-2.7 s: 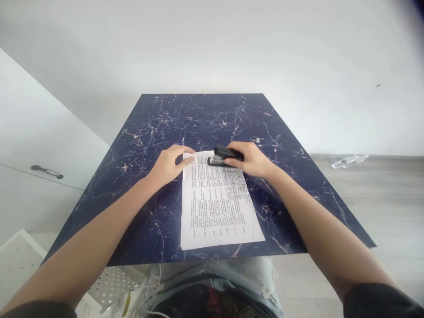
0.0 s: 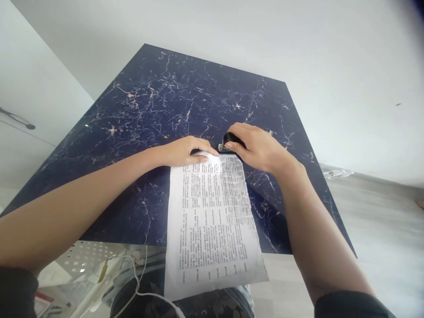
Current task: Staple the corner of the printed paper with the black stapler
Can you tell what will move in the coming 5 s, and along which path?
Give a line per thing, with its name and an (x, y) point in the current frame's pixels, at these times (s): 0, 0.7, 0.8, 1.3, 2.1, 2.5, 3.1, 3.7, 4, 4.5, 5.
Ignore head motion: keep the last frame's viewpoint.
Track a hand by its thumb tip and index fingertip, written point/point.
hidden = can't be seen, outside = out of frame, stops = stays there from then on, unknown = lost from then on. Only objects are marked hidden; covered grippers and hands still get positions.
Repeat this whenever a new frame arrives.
black stapler: (233, 143) (233, 147) (233, 148) (233, 151) (232, 155) (230, 154) (226, 155) (223, 155) (241, 148) (242, 142) (252, 146)
printed paper sheets: (211, 221) (210, 222) (210, 222) (207, 223) (206, 219) (206, 220) (204, 220) (203, 222) (206, 221) (200, 211) (193, 204)
left hand: (207, 160)/(221, 158) (206, 163)/(220, 160) (206, 163)/(220, 160) (206, 163)/(219, 160) (205, 161)/(217, 156) (204, 161)/(216, 157) (203, 161)/(216, 156) (202, 160)/(215, 156) (202, 160)/(214, 156) (195, 153)/(213, 157) (189, 146)/(210, 150)
right hand: (226, 142)/(232, 146) (226, 150)/(229, 151) (225, 151)/(229, 152) (223, 158)/(230, 157) (223, 159)/(231, 161) (220, 159)/(228, 160) (216, 159)/(226, 161) (218, 158)/(224, 160) (239, 144)/(245, 148) (241, 138)/(244, 141) (283, 114)/(273, 119)

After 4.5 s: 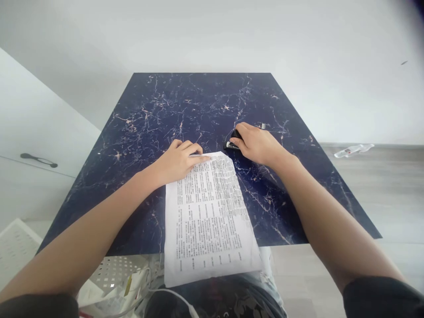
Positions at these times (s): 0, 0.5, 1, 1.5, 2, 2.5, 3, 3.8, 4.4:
black stapler: (236, 141) (246, 143) (250, 153) (263, 159) (267, 162) (267, 162) (267, 162) (267, 162) (173, 167)
printed paper sheets: (207, 215) (200, 209) (199, 204) (198, 190) (201, 178) (201, 179) (201, 179) (201, 179) (173, 192)
small silver staple strip: (263, 126) (263, 126) (263, 126) (263, 126) (263, 125) (249, 125) (233, 125) stops
left hand: (193, 161)/(210, 161) (186, 156)/(207, 156) (187, 154)/(204, 152) (203, 160)/(202, 147) (199, 153)/(203, 144) (200, 155)/(204, 146) (200, 157)/(203, 146) (179, 133)/(187, 135) (118, 114)/(118, 115)
right hand: (231, 139)/(236, 141) (267, 108)/(261, 114) (249, 158)/(251, 155) (262, 167)/(262, 162) (260, 129)/(258, 123) (248, 129)/(245, 128) (252, 140)/(244, 137) (219, 146)/(218, 145) (175, 164)/(166, 150)

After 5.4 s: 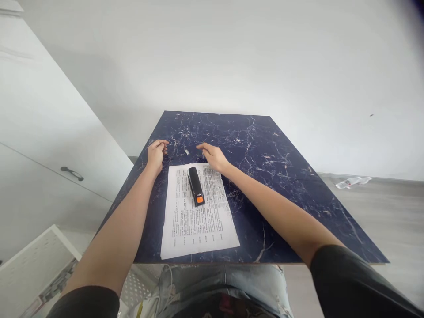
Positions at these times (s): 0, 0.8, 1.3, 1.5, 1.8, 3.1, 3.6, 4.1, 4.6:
black stapler: (196, 186) (224, 180) (228, 183) (229, 184) (229, 184) (244, 169) (240, 183) (246, 183) (246, 183)
printed paper sheets: (197, 208) (227, 198) (234, 198) stops
small silver staple strip: hidden hidden hidden hidden hidden (224, 163) (223, 162) (237, 176) (259, 152)
left hand: (165, 144)/(168, 144) (221, 178)/(227, 169) (216, 189)/(221, 164) (215, 192)/(222, 166) (212, 197)/(223, 168) (217, 165)/(219, 164) (219, 160)/(223, 157) (236, 174)/(237, 169) (201, 152)/(203, 154)
right hand: (204, 152)/(196, 149) (245, 169)/(238, 169) (242, 188)/(236, 181) (247, 185)/(239, 178) (245, 188)/(245, 185) (250, 175)/(241, 171) (242, 179)/(240, 168) (241, 178)/(236, 178) (264, 154)/(260, 154)

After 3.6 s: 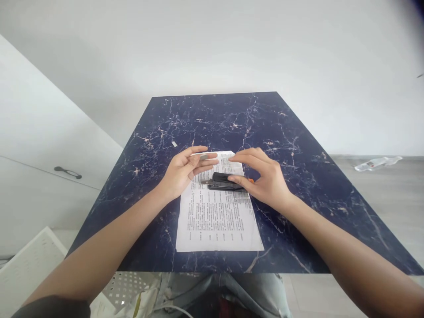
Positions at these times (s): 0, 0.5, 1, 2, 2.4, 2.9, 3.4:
small silver staple strip: (174, 144) (174, 144) (176, 145) (182, 149) (188, 150) (192, 152) (195, 155)
small silver staple strip: (205, 157) (219, 177) (255, 140) (272, 142) stops
left hand: (201, 155)/(207, 150) (219, 173)/(222, 166) (180, 146)/(185, 147) (183, 143)/(183, 146) (188, 146)/(189, 150) (195, 152)/(195, 145) (198, 156)/(202, 146)
right hand: (228, 178)/(226, 163) (226, 178)/(219, 178) (261, 142)/(256, 142) (240, 170)/(236, 162) (229, 194)/(227, 180) (229, 190)/(233, 183) (232, 187)/(233, 183)

